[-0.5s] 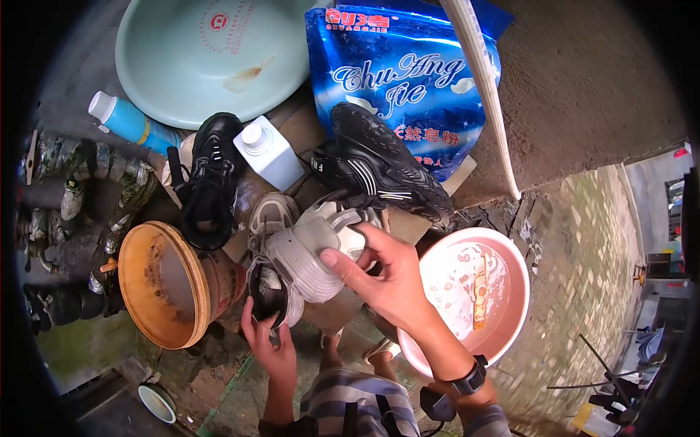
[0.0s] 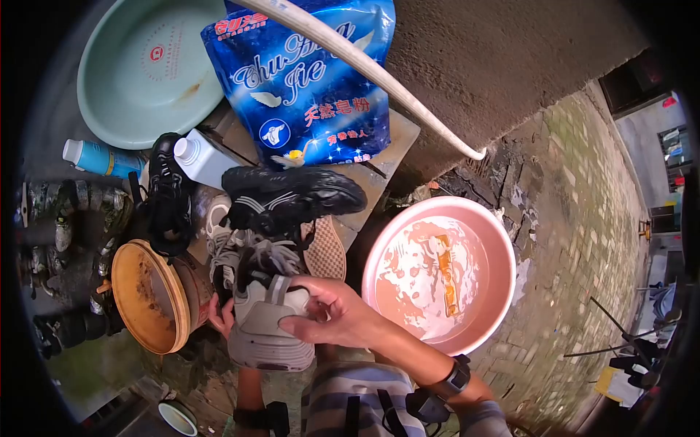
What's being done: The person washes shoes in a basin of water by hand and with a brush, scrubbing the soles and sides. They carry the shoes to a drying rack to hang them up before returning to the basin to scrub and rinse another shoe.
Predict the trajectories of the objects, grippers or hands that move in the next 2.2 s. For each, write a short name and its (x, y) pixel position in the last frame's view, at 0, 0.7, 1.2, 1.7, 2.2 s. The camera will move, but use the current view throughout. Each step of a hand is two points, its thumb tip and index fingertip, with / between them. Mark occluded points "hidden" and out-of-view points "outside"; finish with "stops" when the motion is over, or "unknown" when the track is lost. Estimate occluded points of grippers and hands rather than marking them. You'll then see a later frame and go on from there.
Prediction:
grey and white sneaker: (269, 300) (434, 290) (426, 269) (404, 276) (422, 293)
left hand: (250, 308)/(234, 298) (376, 320)/(380, 296) (417, 288)/(429, 263) (408, 291)/(412, 273) (415, 304)/(428, 270)
right hand: (280, 327)/(268, 297) (434, 335)/(434, 326) (428, 319)/(430, 298) (401, 292)/(407, 273) (441, 292)/(454, 269)

